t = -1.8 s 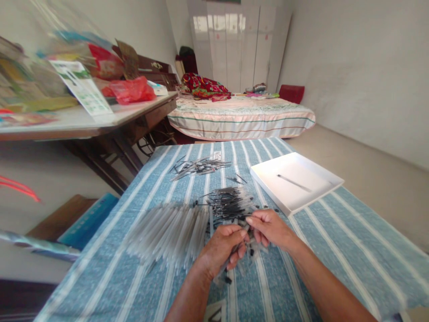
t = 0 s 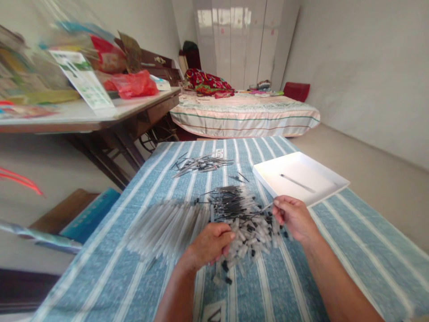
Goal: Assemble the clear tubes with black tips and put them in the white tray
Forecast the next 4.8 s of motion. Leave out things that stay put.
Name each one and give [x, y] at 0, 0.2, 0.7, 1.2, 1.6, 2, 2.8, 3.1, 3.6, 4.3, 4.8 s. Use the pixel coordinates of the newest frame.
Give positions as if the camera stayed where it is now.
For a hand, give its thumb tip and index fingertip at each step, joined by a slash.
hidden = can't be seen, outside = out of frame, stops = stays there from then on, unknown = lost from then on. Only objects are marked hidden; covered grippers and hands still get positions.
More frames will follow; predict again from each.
clear pen tube: [216, 249] [207, 245] [213, 242] [209, 234] [204, 219] hidden hidden hidden hidden hidden hidden
clear pen tube with black tip: [297, 183] [297, 183] [297, 183] [297, 183] [297, 183] [292, 180] [284, 186] [283, 181] [234, 233] [238, 250] [233, 261]
thin pen refill: [267, 207] [268, 207] [266, 209] [247, 210] [239, 201] hidden hidden hidden hidden hidden hidden
left hand: [240, 236]/[234, 248] [225, 228]/[220, 240] [232, 226]/[226, 238] [224, 219]/[221, 230] [207, 214]/[208, 221] [208, 219]/[204, 222] [215, 218]/[211, 217] [221, 217]/[220, 218] [234, 214]/[239, 224] [251, 240]/[245, 257] [252, 243]/[253, 256]
right hand: [271, 204]/[273, 209] [275, 204]/[277, 209] [268, 206]/[270, 210] [252, 209]/[253, 217] [244, 203]/[246, 213] [282, 179]/[281, 181] [292, 189]/[291, 189] [288, 190]/[287, 191] [239, 239]/[245, 251] [248, 224]/[259, 240] [251, 230]/[255, 240]

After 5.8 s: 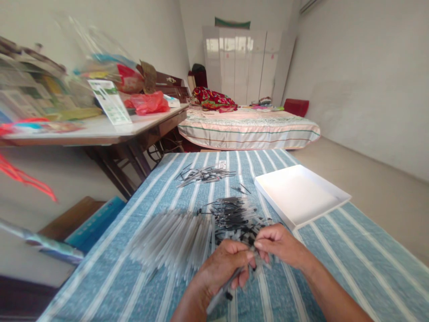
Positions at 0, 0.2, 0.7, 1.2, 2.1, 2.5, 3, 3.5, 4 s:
clear pen tube with black tip: [231, 281] [229, 281] [230, 281] [228, 278] [227, 278] [224, 276] [224, 274] [218, 247] [221, 238]
thin pen refill: hidden hidden hidden hidden hidden [251, 244] [254, 230] [260, 213] [247, 221]
left hand: [253, 255]/[254, 268] [253, 254]/[254, 269] [253, 253]/[254, 268] [251, 252]/[252, 267] [251, 251]/[252, 267] [247, 246]/[249, 262] [247, 249]/[245, 262] [230, 228]/[231, 238] [221, 218]/[223, 220]
right hand: [255, 244]/[261, 256] [257, 248]/[256, 251] [254, 248]/[252, 250] [249, 241]/[255, 251] [251, 243]/[253, 250] [257, 240]/[258, 241] [261, 222]/[264, 229] [263, 211]/[264, 214] [252, 226]/[259, 240]

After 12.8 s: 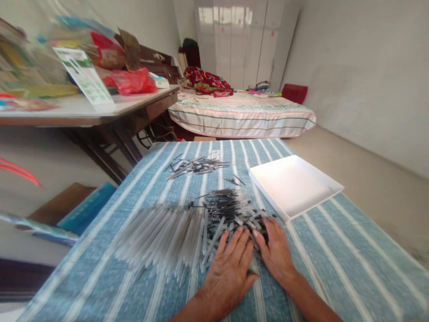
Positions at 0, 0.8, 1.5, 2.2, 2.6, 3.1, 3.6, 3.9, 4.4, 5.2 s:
clear pen tube: [214, 239] [214, 239] [210, 227] [214, 219] [209, 229] [206, 227] [208, 235] [211, 240] [217, 245] [221, 249]
thin pen refill: hidden hidden hidden hidden hidden hidden [234, 212] [257, 223] [257, 204] [257, 205]
pile of clear and black pen caps: [245, 231] [238, 229] [224, 240] stops
left hand: [257, 275]/[255, 243] [247, 259]/[244, 237] [211, 235]/[213, 226] [217, 218]/[216, 220] [215, 219]/[215, 222] [210, 215]/[210, 221] [215, 220]/[215, 228] [220, 225]/[220, 232] [228, 233]/[228, 239] [233, 241]/[232, 247]
right hand: [257, 233]/[260, 220] [245, 226]/[245, 218] [257, 231]/[255, 226] [259, 225]/[254, 223] [243, 211]/[239, 209] [236, 224]/[230, 222] [239, 219]/[232, 217] [253, 208]/[250, 204] [249, 212]/[244, 215] [248, 213]/[245, 215]

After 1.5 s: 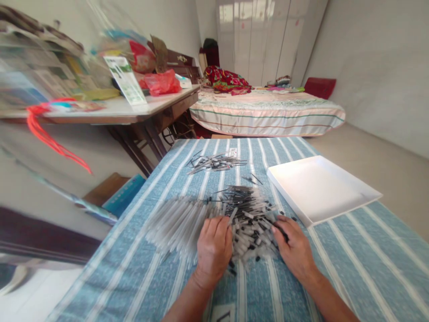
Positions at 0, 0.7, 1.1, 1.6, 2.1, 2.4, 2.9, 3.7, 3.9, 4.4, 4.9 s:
clear pen tube: [229, 220] [232, 214] [228, 222] [225, 220] [227, 228] [230, 233] [236, 238] [240, 243] [241, 244] [242, 238] [240, 234]
thin pen refill: hidden hidden hidden hidden [253, 209] [276, 222] [277, 203] [277, 204] [277, 205] [260, 207] [239, 196]
left hand: [229, 228]/[231, 220] [235, 213]/[234, 215] [234, 214]/[233, 216] [229, 208]/[229, 215] [234, 215]/[233, 222] [239, 220]/[239, 227] [247, 228]/[246, 235] [251, 237]/[249, 243] [252, 238]/[250, 243] [251, 236]/[250, 238] [243, 231]/[243, 230]
right hand: [276, 230]/[273, 225] [278, 224]/[272, 222] [261, 209]/[257, 206] [254, 220]/[247, 218] [258, 216]/[250, 213] [273, 206]/[270, 202] [269, 210]/[263, 213] [268, 211]/[264, 212] [267, 213]/[262, 214] [263, 222]/[256, 215] [256, 235]/[253, 238]

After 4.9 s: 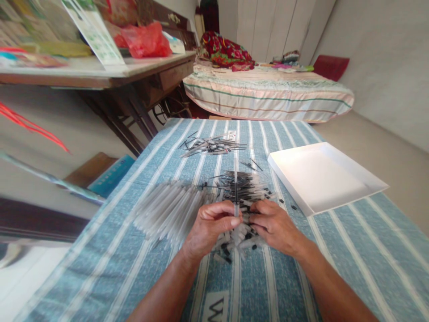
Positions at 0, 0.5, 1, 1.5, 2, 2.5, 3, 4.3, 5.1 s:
clear pen tube: [237, 227] [236, 228] [235, 232] [236, 226] [237, 226] [236, 227] [235, 230] [233, 238] [234, 239]
small black pen tip: hidden [252, 215] [260, 204] [257, 201] [255, 206] [254, 207] [253, 211] [257, 219] [259, 219]
left hand: [239, 222]/[240, 221] [241, 224]/[241, 222] [245, 220]/[245, 227] [246, 219]/[245, 223] [247, 221]/[247, 225] [246, 221]/[246, 227] [246, 223]/[244, 231] [246, 232]/[247, 239] [247, 234]/[247, 241]
right hand: [252, 223]/[248, 226] [256, 217]/[250, 219] [263, 204]/[260, 204] [260, 202]/[260, 201] [258, 206]/[258, 205] [258, 208]/[257, 207] [254, 212]/[254, 208] [259, 219]/[257, 219] [260, 221]/[258, 219]

